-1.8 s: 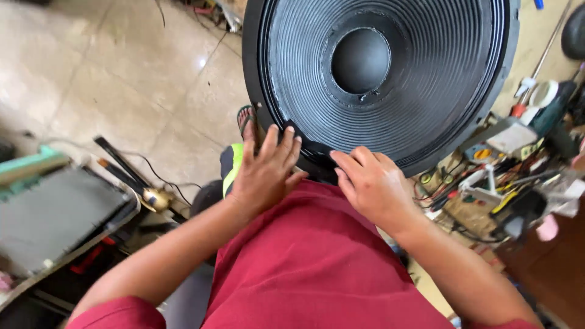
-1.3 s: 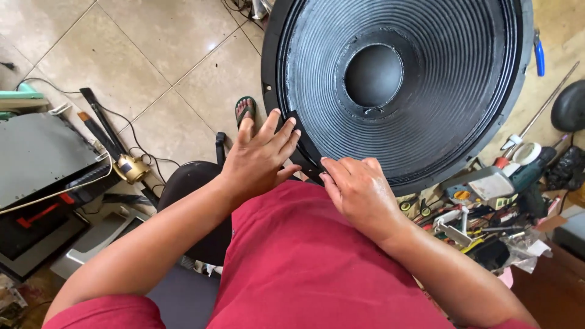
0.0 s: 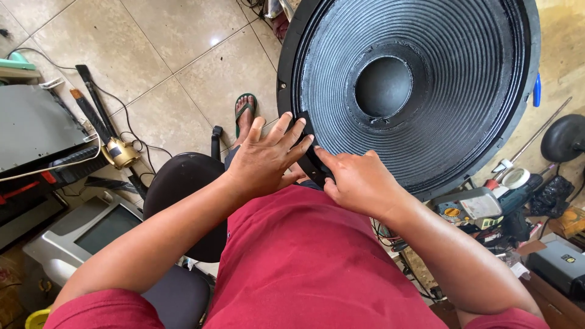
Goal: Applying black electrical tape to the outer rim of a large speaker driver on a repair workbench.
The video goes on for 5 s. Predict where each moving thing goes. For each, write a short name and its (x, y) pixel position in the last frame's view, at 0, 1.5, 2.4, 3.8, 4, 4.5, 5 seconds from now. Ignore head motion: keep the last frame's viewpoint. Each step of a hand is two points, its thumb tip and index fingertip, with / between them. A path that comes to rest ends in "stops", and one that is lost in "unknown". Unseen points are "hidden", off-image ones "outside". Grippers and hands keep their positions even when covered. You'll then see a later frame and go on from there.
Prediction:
roll of black electrical tape: hidden (324, 189) (320, 190) (328, 194) (331, 199) (334, 201) (339, 200)
left hand: (303, 173)/(309, 139) (323, 214)/(325, 198) (314, 217)/(318, 202) (325, 221)/(328, 206) (325, 225)/(329, 210) (330, 228)/(333, 212) (333, 226)/(337, 211)
right hand: (328, 180)/(317, 152) (313, 123)/(309, 116) (309, 119)/(309, 120) (310, 116)/(310, 121) (307, 115)/(313, 120) (312, 125)/(313, 127) (312, 118)/(311, 120)

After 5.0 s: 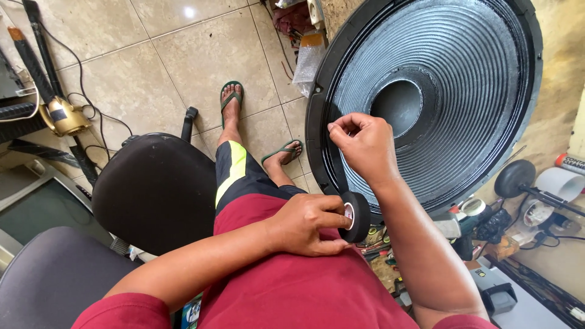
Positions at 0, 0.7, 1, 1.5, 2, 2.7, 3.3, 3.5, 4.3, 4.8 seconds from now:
roll of black electrical tape: (355, 217) (355, 218) (353, 219) (351, 221) (349, 221) (341, 162) (338, 154) (337, 152) (333, 151) (335, 145)
left hand: (347, 243)/(351, 228) (348, 243)/(349, 228) (347, 245)/(349, 229) (345, 247)/(348, 232) (343, 247)/(346, 232) (344, 191)/(341, 174) (341, 182)/(338, 166) (340, 181)/(336, 164) (335, 177)/(333, 162) (335, 172)/(332, 156)
right hand: (335, 127)/(334, 129) (333, 137)/(334, 139) (344, 133)/(342, 131) (337, 129)/(340, 121) (337, 128)/(336, 125) (363, 58)/(363, 61) (359, 54)/(359, 58) (359, 54)/(360, 58) (355, 55)/(359, 57) (372, 52)/(375, 51)

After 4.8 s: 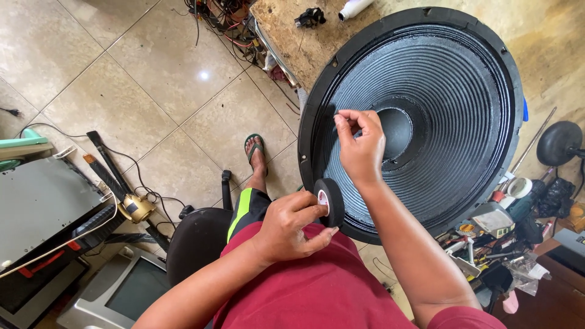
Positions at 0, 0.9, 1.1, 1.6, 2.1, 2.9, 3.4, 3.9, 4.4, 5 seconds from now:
roll of black electrical tape: (329, 203) (338, 205) (336, 206) (346, 214) (343, 218) (341, 229) (349, 239) (336, 223) (328, 213) (325, 206)
left hand: (333, 229)/(328, 216) (344, 233)/(337, 219) (345, 235)/(337, 219) (354, 243)/(344, 228) (355, 248)/(343, 232) (348, 256)/(338, 240) (352, 271)/(349, 254) (336, 253)/(336, 238) (327, 240)/(327, 225) (324, 233)/(323, 216)
right hand: (338, 116)/(340, 114) (334, 126)/(335, 118) (338, 132)/(339, 130) (334, 138)/(342, 135) (340, 166)/(343, 171) (342, 148)/(336, 154) (330, 151)/(338, 142) (333, 133)/(334, 128) (332, 125)/(334, 118) (329, 115)/(331, 111)

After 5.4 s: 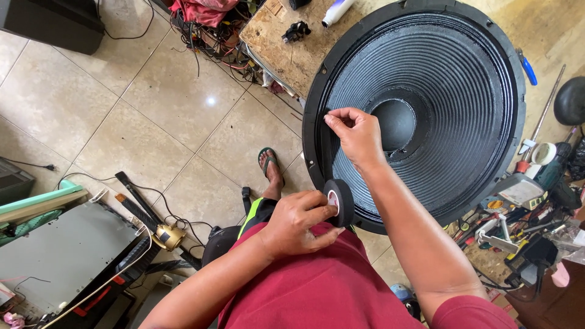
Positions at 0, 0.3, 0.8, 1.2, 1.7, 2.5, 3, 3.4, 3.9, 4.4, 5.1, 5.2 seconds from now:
right hand: (325, 117)/(329, 114) (326, 116)/(330, 114) (325, 116)/(333, 111) (328, 118)/(334, 116) (330, 120)/(332, 125) (326, 117)/(332, 124) (324, 121)/(330, 126) (324, 130)/(328, 135) (323, 124)/(329, 130) (322, 132)/(328, 136) (325, 121)/(330, 127) (325, 117)/(330, 123)

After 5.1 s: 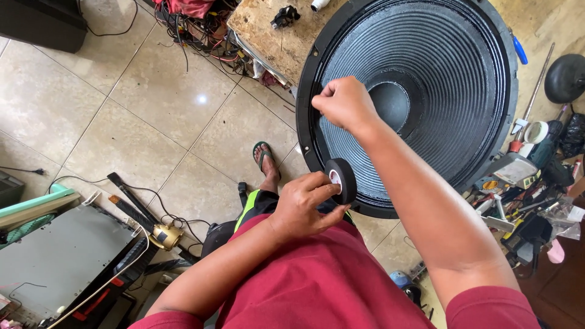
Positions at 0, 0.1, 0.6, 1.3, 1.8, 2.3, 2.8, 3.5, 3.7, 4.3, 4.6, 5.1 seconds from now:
roll of black electrical tape: (340, 181) (339, 181) (339, 181) (340, 181) (344, 180) (340, 177) (351, 190) (350, 182) (348, 182) stops
left hand: (345, 206)/(340, 194) (344, 206)/(339, 193) (345, 207)/(337, 195) (346, 205)/(340, 195) (351, 202)/(344, 191) (350, 200)/(341, 189) (313, 154)/(321, 121) (295, 152)/(315, 123) (295, 148)/(312, 124) (297, 155)/(312, 119) (295, 158)/(316, 127) (299, 161)/(319, 126)
right hand: (317, 105)/(322, 111) (317, 101)/(322, 107) (332, 101)/(332, 105) (317, 124)/(322, 129) (318, 120)/(323, 128) (345, 189)/(359, 160) (346, 192)/(345, 170) (343, 185)/(347, 165) (342, 186)/(345, 165) (346, 186)/(343, 163) (348, 185)/(343, 163) (340, 187)/(337, 164)

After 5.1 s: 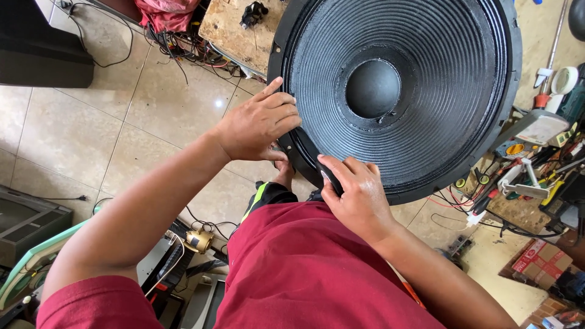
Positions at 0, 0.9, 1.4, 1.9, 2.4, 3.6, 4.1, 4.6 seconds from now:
roll of black electrical tape: (332, 179) (343, 187) (343, 191) (338, 192) hidden hidden hidden hidden
left hand: (286, 161)/(297, 122) (285, 159)/(292, 123) (283, 158)/(291, 122) (282, 157)/(291, 125) (283, 157)/(290, 128) (282, 157)/(285, 124) (284, 163)/(287, 130) (285, 169)/(288, 138)
right hand: (327, 181)/(318, 159) (345, 192)/(325, 167) (347, 193)/(326, 170) (340, 194)/(319, 168) (336, 191)/(317, 166) (338, 191)/(322, 169) stops

